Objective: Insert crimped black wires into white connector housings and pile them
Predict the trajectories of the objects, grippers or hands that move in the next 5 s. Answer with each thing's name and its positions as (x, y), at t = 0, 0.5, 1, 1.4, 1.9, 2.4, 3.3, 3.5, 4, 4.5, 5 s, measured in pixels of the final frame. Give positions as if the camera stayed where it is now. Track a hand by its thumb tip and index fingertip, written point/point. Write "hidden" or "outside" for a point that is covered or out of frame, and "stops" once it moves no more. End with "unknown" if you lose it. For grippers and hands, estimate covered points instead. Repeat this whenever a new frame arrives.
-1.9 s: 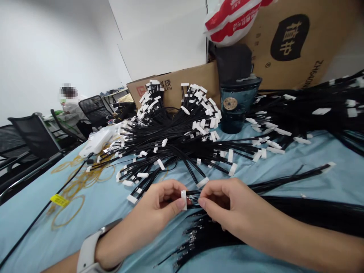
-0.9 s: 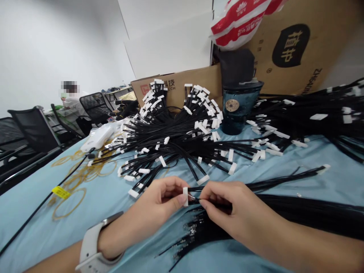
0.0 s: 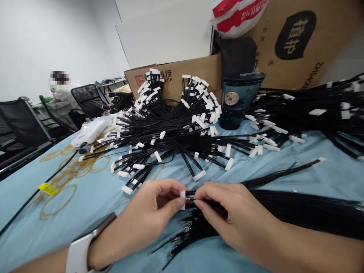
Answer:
white connector with black wires: (184, 199) (186, 202) (186, 197) (183, 194) (184, 195) (184, 195) (184, 192) (184, 195) (184, 194) (186, 200) (188, 208)
left hand: (191, 197)/(191, 198) (192, 199)/(194, 202) (190, 196)/(192, 201) (190, 193)/(187, 196) (192, 195)/(189, 195) (191, 194)/(189, 195) (190, 192)/(190, 194) (192, 194)/(190, 196) (192, 194)/(191, 195) (194, 203)/(193, 204) (199, 214)/(196, 213)
right hand: (201, 198)/(198, 212) (202, 201)/(199, 217) (200, 196)/(202, 212) (199, 194)/(202, 208) (199, 191)/(197, 204) (202, 195)/(198, 206) (205, 188)/(194, 196) (205, 192)/(193, 201) (207, 192)/(192, 202) (210, 196)/(191, 207) (208, 201)/(190, 211)

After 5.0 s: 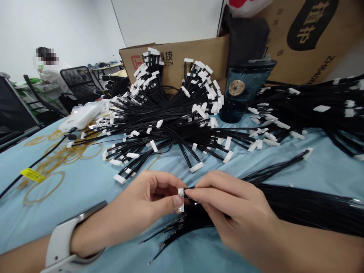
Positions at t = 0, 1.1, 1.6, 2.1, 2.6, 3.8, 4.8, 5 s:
white connector with black wires: (182, 199) (179, 188) (178, 186) (179, 186) (179, 187) (181, 188) (180, 188) (180, 191)
left hand: (194, 205)/(191, 204) (188, 191)/(184, 188) (186, 188)/(185, 185) (186, 187)/(186, 186) (188, 186)/(186, 186) (191, 188)/(190, 198) (188, 187)/(187, 193) (187, 184)/(187, 196)
right hand: (203, 192)/(185, 202) (203, 187)/(183, 189) (203, 187)/(186, 182) (201, 185)/(187, 186) (199, 192)/(193, 205) (194, 188)/(192, 200) (200, 189)/(195, 203) (201, 188)/(193, 202)

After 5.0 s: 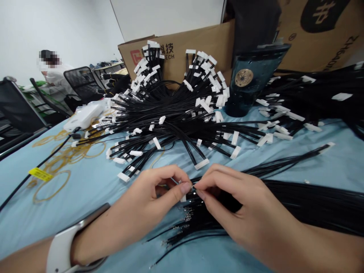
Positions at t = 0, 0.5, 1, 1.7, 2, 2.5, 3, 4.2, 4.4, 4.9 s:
left hand: (192, 183)/(193, 195) (192, 193)/(194, 180) (193, 192)/(190, 181) (194, 196)/(197, 191) (194, 194)/(198, 188) (191, 190)/(189, 183) (192, 189)/(192, 183) (192, 188)/(191, 182) (191, 188)/(190, 180) (189, 187)/(189, 180)
right hand: (207, 186)/(199, 201) (203, 185)/(201, 201) (203, 195)/(207, 215) (203, 195)/(204, 211) (203, 187)/(202, 206) (215, 198)/(208, 215) (212, 191)/(211, 207) (203, 188)/(206, 205) (202, 188)/(207, 206) (201, 187)/(203, 207)

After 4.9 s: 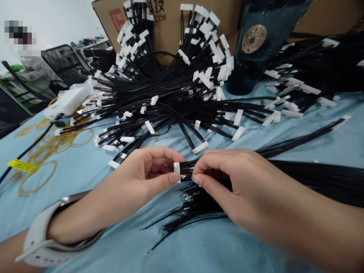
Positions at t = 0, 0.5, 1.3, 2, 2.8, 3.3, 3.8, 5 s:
right hand: (197, 173)/(200, 193) (196, 171)/(199, 188) (199, 173)/(196, 185) (198, 175)/(191, 182) (201, 173)/(186, 162) (200, 173)/(184, 165) (202, 174)/(189, 172) (209, 181)/(193, 183)

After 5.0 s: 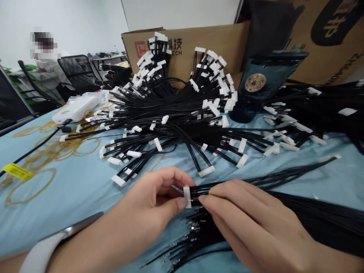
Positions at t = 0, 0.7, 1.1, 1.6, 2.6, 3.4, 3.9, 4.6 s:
white connector with black wires: (188, 196) (187, 201) (186, 202) (188, 203) (190, 199) (189, 199) (189, 201) (191, 207)
left hand: (194, 198)/(193, 193) (194, 208)/(192, 197) (192, 203)/(192, 195) (195, 208)/(194, 198) (200, 210)/(194, 192) (196, 210)/(193, 193) (196, 208)/(192, 192) (200, 210)/(197, 199)
right hand: (221, 211)/(202, 210) (235, 223)/(209, 225) (214, 209)/(193, 213) (217, 208)/(195, 215) (225, 194)/(226, 213) (219, 194)/(227, 218) (215, 198)/(230, 224) (213, 196)/(220, 223)

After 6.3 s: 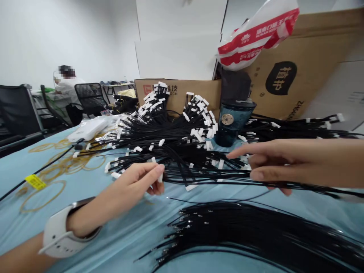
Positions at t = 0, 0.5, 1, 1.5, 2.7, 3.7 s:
white connector with black wires: (162, 174) (170, 184) (170, 194) (170, 193) (173, 205) (178, 207)
left hand: (167, 166)/(161, 191) (173, 179)/(176, 181) (174, 193)/(177, 195) (175, 191)/(177, 194) (178, 203)/(179, 200) (185, 210)/(187, 205)
right hand: (248, 151)/(247, 146) (170, 241)/(185, 234) (186, 198)/(185, 209) (190, 191)/(190, 205) (192, 211)/(194, 225) (192, 206)/(192, 223)

